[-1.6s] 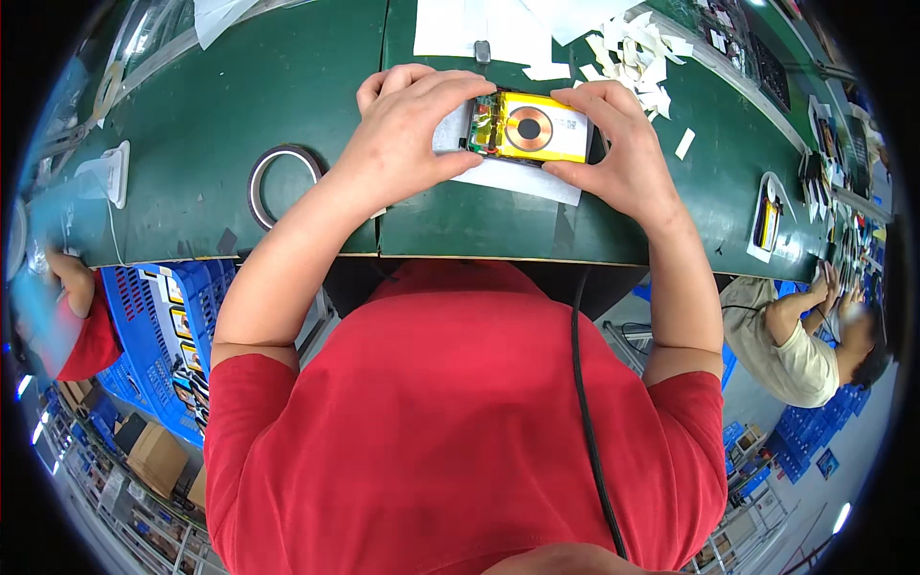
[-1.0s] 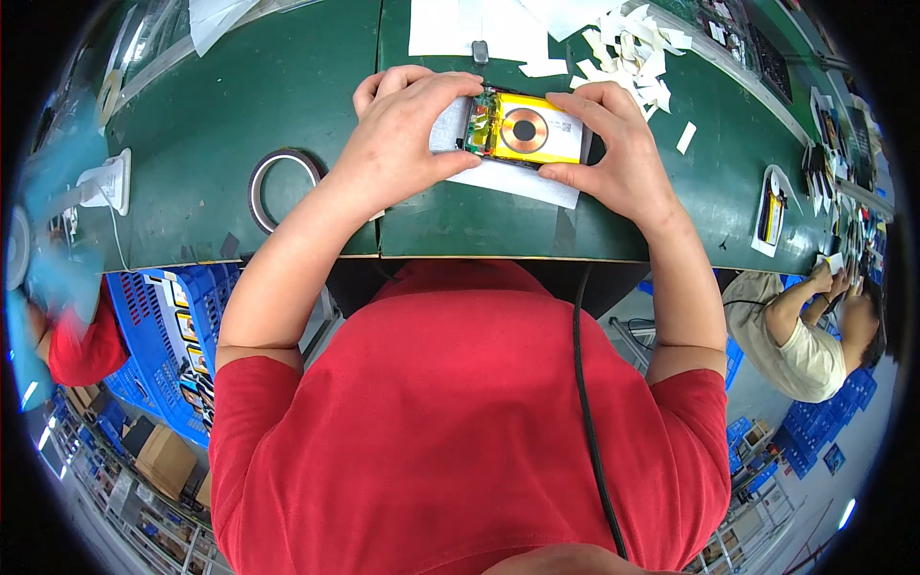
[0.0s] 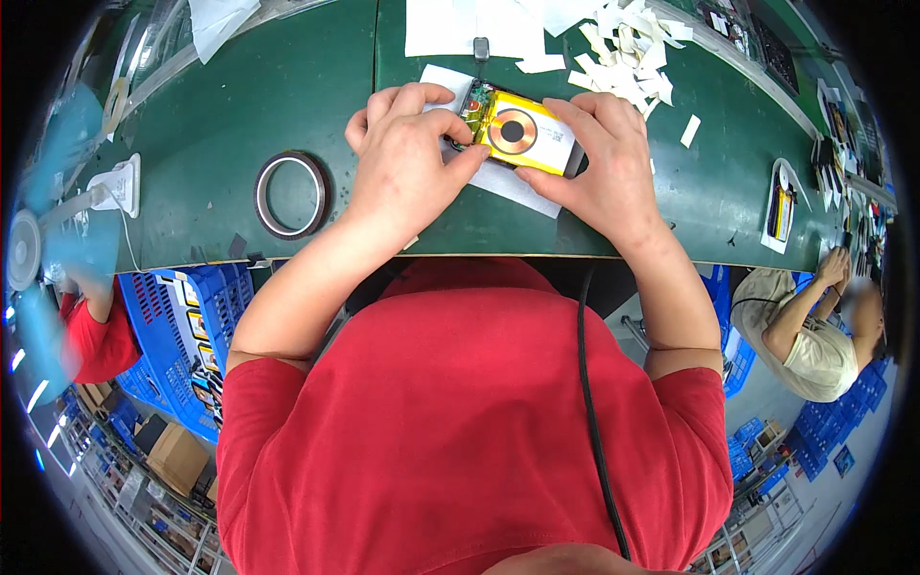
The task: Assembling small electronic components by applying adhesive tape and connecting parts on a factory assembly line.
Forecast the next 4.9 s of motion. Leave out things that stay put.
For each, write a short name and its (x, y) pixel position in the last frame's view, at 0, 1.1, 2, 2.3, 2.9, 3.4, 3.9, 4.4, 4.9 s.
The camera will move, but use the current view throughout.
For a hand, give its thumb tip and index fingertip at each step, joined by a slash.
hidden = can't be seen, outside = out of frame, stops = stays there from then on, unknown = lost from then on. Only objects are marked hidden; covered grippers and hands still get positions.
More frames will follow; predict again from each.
black device with yellow battery and copper coil: (517, 132) (512, 135) (506, 139) (507, 141) (507, 142) (506, 146) stops
white paper liner sheet: (492, 168) (490, 173) (494, 181) (494, 181) (494, 181) (494, 181) (456, 160) stops
left hand: (470, 154)/(460, 146) (456, 161)/(482, 76) (467, 170)/(498, 114) (465, 170)/(493, 117) (462, 176)/(493, 119) (459, 182)/(493, 106) (435, 141)/(434, 102) (478, 192)/(461, 94) (452, 138)/(452, 100)
right hand: (532, 171)/(548, 107) (528, 173)/(546, 107) (526, 181)/(536, 110) (534, 205)/(555, 149) (525, 215)/(525, 171) (513, 208)/(512, 151) (496, 219)/(495, 154) (503, 167)/(473, 136) (509, 171)/(486, 138)

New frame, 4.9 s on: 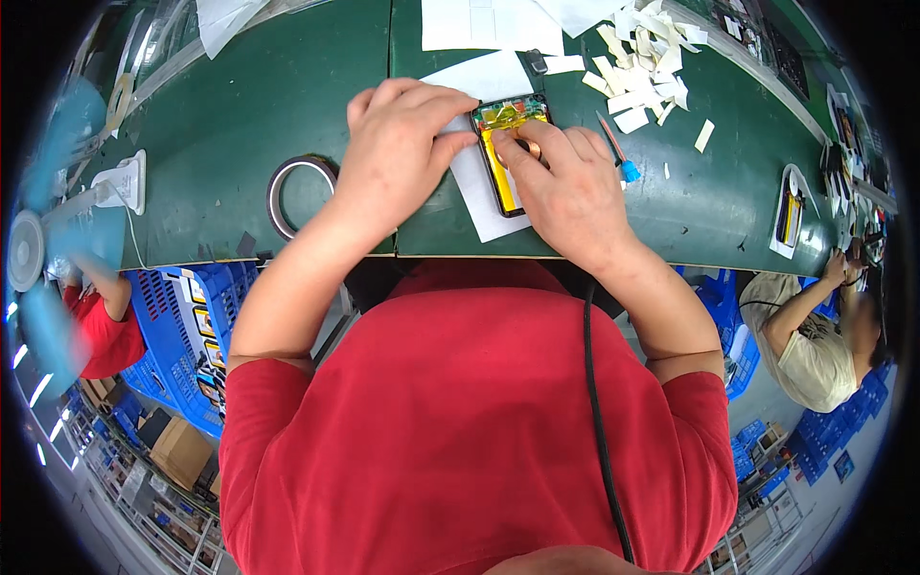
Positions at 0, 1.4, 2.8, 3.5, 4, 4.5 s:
black device with yellow battery and copper coil: (516, 151) (511, 155) (510, 159) (520, 152) (505, 154) (238, 108)
white paper liner sheet: (477, 165) (475, 168) (476, 183) (477, 167) (453, 116) (268, 136)
white paper liner sheet: (783, 247) (783, 247) (783, 247) (783, 247) (783, 247) (788, 181)
left hand: (468, 138)/(468, 99) (487, 107)/(525, 110) (465, 179)/(481, 124) (417, 139)/(402, 124) (446, 123)/(440, 96) (205, 80)/(220, 73)
right hand: (524, 173)/(502, 139) (518, 196)/(514, 153) (510, 203)/(521, 163) (522, 200)/(545, 119) (509, 212)/(529, 129) (771, 199)/(799, 207)

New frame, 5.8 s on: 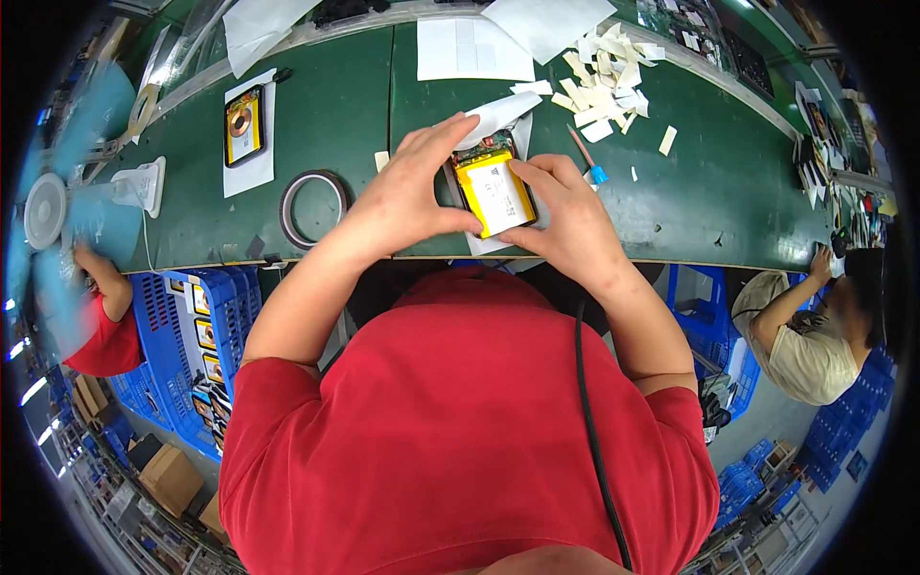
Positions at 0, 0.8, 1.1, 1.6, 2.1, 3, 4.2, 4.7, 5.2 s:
black device with yellow and silver battery: (494, 188) (493, 188) (495, 193) (501, 204) (489, 190) (481, 194) (485, 193) (486, 195) (506, 205)
white paper liner sheet: (496, 132) (479, 138) (479, 138) (510, 152) (503, 142) (503, 142) (503, 142) (502, 144) (480, 152)
left hand: (470, 217)/(473, 119) (435, 109)/(430, 82) (450, 138)/(443, 77) (452, 196)/(457, 152) (492, 247)/(489, 229) (498, 255)/(482, 236) (498, 255)/(480, 239) (474, 187)/(476, 150) (465, 179)/(460, 160)
right hand: (510, 233)/(515, 160) (517, 158)/(509, 142) (497, 126)/(499, 103) (531, 227)/(547, 204) (545, 200)/(547, 190) (535, 211)/(534, 204) (548, 229)/(534, 213) (519, 217)/(521, 186) (509, 191)/(511, 176)

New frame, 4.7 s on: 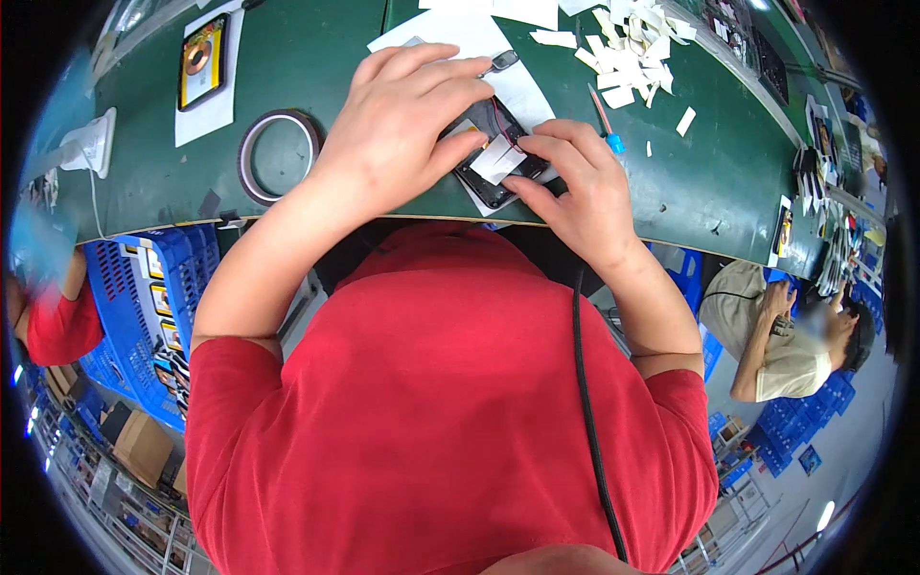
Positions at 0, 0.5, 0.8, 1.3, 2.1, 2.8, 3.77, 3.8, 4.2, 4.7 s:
black device with yellow and silver battery: (492, 151) (507, 163) (503, 161) (500, 162) (500, 162) (505, 162) (508, 163) stops
white paper liner sheet: (513, 93) (489, 100) (501, 98) stops
left hand: (474, 139)/(484, 97) (463, 128)/(457, 106) (448, 116)/(449, 102) (462, 123)/(454, 113) (464, 124)/(463, 116) (474, 126)/(484, 115) (498, 127)/(497, 126) (498, 127)/(498, 125) (506, 126)/(506, 124) (511, 130)/(508, 125)
right hand: (520, 178)/(529, 144) (511, 147)/(517, 130) (500, 143)/(508, 138) (496, 136)/(506, 138) (513, 142)/(524, 133) (527, 130)/(535, 127) (540, 138)/(547, 136) stops

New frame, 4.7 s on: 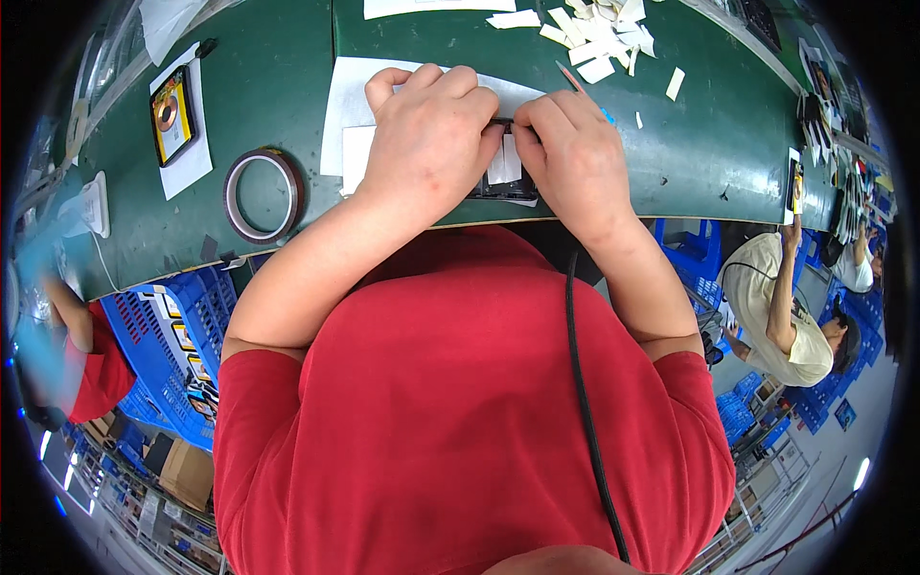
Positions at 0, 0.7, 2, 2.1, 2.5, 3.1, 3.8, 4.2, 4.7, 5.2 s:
black device with yellow and silver battery: (494, 160) (490, 158) (477, 159) (477, 159) (478, 149) (476, 136) (478, 135) (480, 136) (480, 136) (488, 138)
white paper liner sheet: (503, 101) (503, 101) (503, 101) (503, 101) (461, 50) (475, 82) stops
white adhesive backing strip: (496, 162) (496, 162) (496, 162) (496, 162) (496, 162) (496, 162) (477, 164) (467, 166) (525, 103) (575, 54)
left hand: (487, 125)/(483, 120) (469, 127)/(468, 116) (436, 120)/(435, 116) (437, 120)/(436, 117) (453, 100)/(463, 92) (453, 180)/(452, 164) stops
right hand: (522, 125)/(526, 121) (525, 124)/(527, 119) (491, 119)/(490, 112) (489, 119)/(490, 112) (498, 103)/(509, 103) (505, 169)/(508, 162) (503, 160)/(506, 159) (495, 161)/(501, 151) (498, 152)/(506, 150) (601, 58)/(601, 47)

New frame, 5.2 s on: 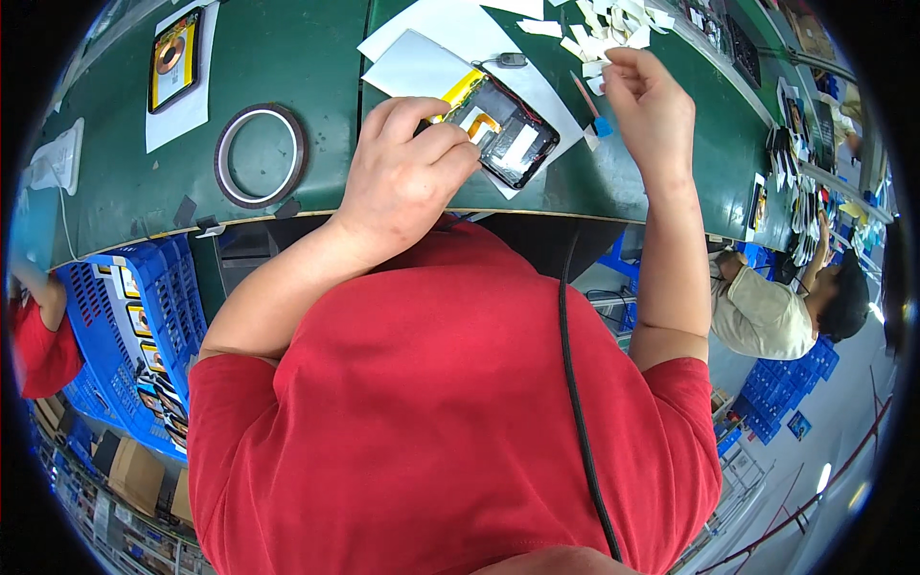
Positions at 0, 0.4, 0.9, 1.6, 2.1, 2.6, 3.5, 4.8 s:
white adhesive backing strip: (519, 148) (519, 148) (519, 148) (523, 138) (526, 132) (523, 128) (538, 118) (605, 69)
left hand: (462, 166)/(467, 154) (472, 158)/(475, 152) (473, 157)/(477, 151) (474, 158)/(477, 151) (471, 160)/(479, 147) (472, 160)/(479, 150) (470, 163)/(479, 149) (485, 173)/(495, 133)
right hand: (607, 75)/(608, 66) (534, 157)/(538, 147) (529, 152)/(540, 155) (526, 149)/(534, 151) (527, 153)/(531, 147) (531, 148)/(537, 146) (547, 145)/(552, 139) (612, 76)/(609, 68)

